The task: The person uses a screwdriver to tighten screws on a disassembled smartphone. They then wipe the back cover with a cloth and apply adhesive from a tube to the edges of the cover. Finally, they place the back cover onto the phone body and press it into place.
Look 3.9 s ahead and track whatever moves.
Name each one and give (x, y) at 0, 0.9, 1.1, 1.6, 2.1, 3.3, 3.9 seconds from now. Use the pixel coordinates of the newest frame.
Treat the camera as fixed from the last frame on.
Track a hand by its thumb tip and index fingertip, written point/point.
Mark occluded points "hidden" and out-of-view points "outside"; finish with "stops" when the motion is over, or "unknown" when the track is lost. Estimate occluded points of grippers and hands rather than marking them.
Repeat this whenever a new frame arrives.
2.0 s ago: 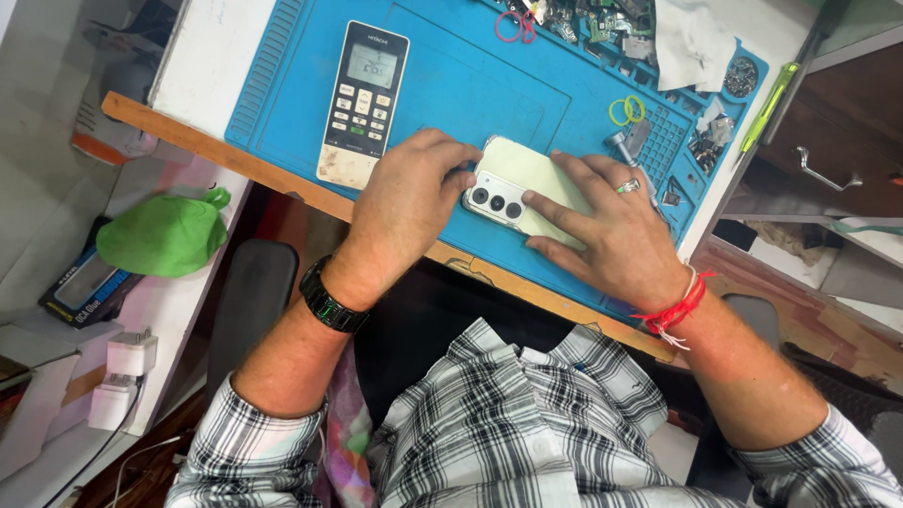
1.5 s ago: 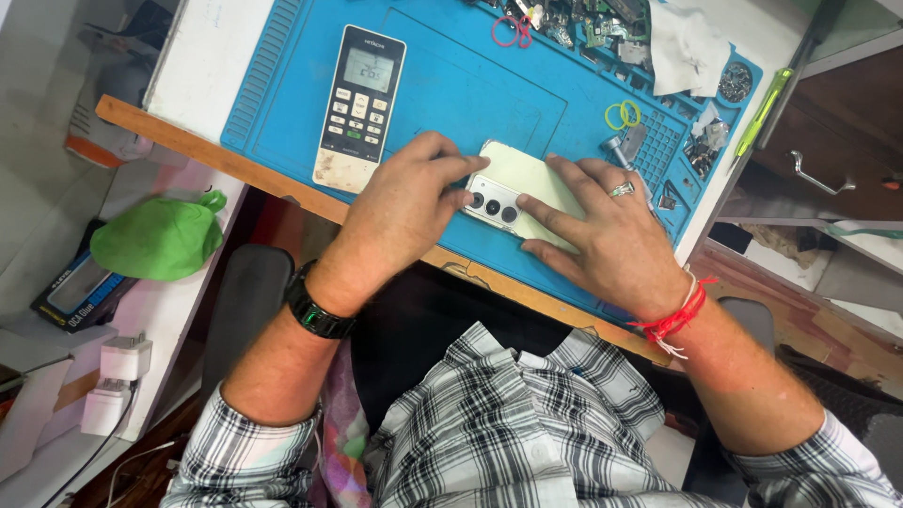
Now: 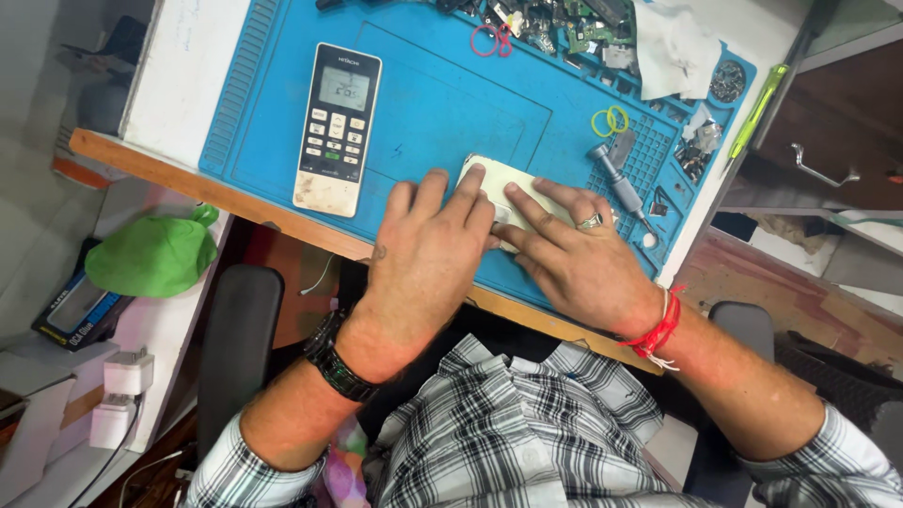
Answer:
smartphone with pale green back cover: (525, 212) (529, 216) (532, 215) (532, 214) (525, 216) (523, 211) (530, 188)
left hand: (486, 236)/(477, 205) (517, 244)/(513, 181) (523, 243)/(536, 180) (529, 250)/(531, 182) (527, 248)/(528, 184) (518, 258)/(531, 179) (497, 194)/(502, 174)
right hand: (522, 263)/(500, 228) (565, 275)/(584, 223) (560, 274)/(582, 223) (573, 274)/(583, 226) (586, 264)/(583, 232) (551, 282)/(582, 224) (578, 232)/(585, 195)

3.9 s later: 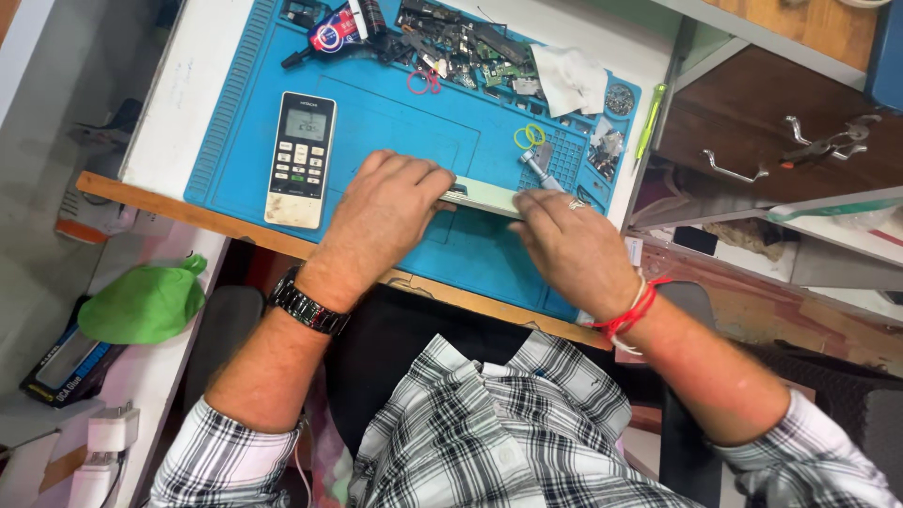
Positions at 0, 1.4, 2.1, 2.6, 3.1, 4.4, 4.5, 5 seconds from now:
smartphone with pale green back cover: (473, 195) (504, 231) (502, 256) (513, 266) (523, 269) (488, 252) (487, 252) (467, 237)
left hand: (445, 203)/(446, 186) (455, 237)/(425, 213) (464, 239)/(435, 209) (483, 244)/(464, 210) (488, 241)/(481, 210) (452, 229)/(430, 193) (450, 231)/(427, 192) (424, 221)/(403, 180)
right hand: (520, 229)/(518, 195) (585, 261)/(601, 248) (548, 296)/(539, 268) (549, 310)/(525, 263) (549, 324)/(532, 267) (536, 310)/(545, 286) (535, 307)/(542, 285) (536, 303)/(551, 268)

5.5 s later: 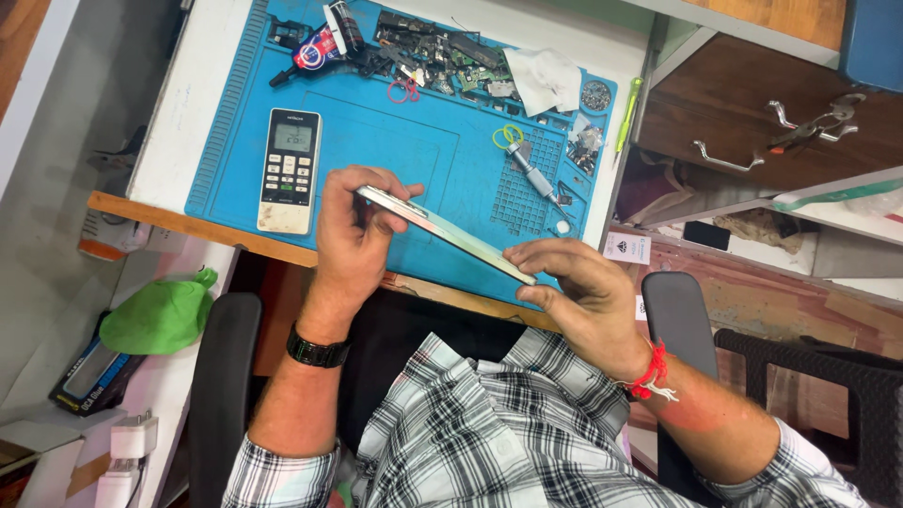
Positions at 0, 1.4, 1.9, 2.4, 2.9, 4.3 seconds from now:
smartphone with pale green back cover: (446, 234) (487, 273) (493, 280) (521, 287) (540, 304) (513, 271)
left hand: (406, 220)/(385, 184) (463, 247)/(457, 214) (474, 260)/(468, 229) (491, 266)/(489, 239) (503, 279)/(496, 252) (507, 219)/(490, 195)
right hand: (522, 293)/(523, 270) (515, 341)/(484, 267) (519, 337)/(486, 261) (529, 326)/(497, 248) (543, 279)/(532, 213) (532, 276)/(534, 230)

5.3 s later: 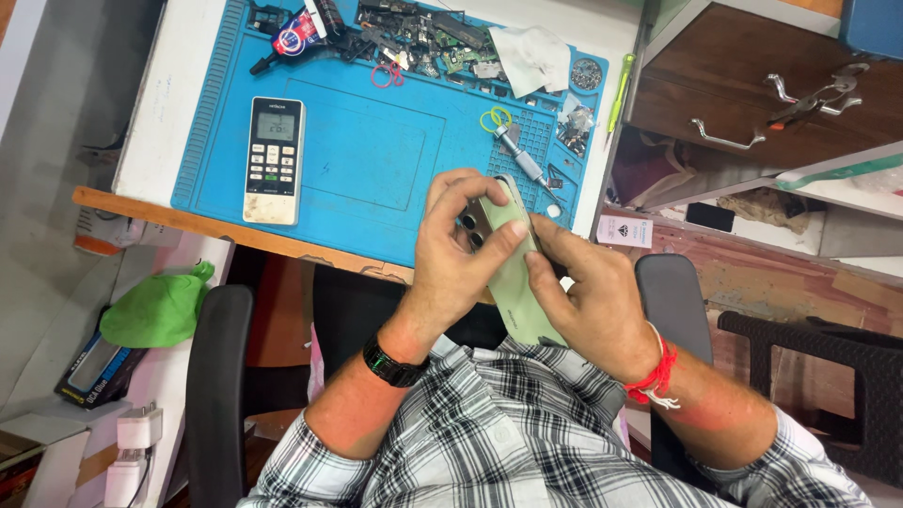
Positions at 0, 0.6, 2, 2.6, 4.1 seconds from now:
smartphone with pale green back cover: (516, 264) (511, 267) (509, 250) (504, 248) (505, 235)
left hand: (520, 226)/(501, 196) (505, 202)/(494, 193) (515, 223)/(498, 192) (513, 249)/(496, 183) (532, 314)/(504, 177)
right hand: (531, 259)/(532, 217) (522, 266)/(525, 220) (537, 252)/(515, 199) (538, 268)/(507, 198) (539, 260)/(515, 184)

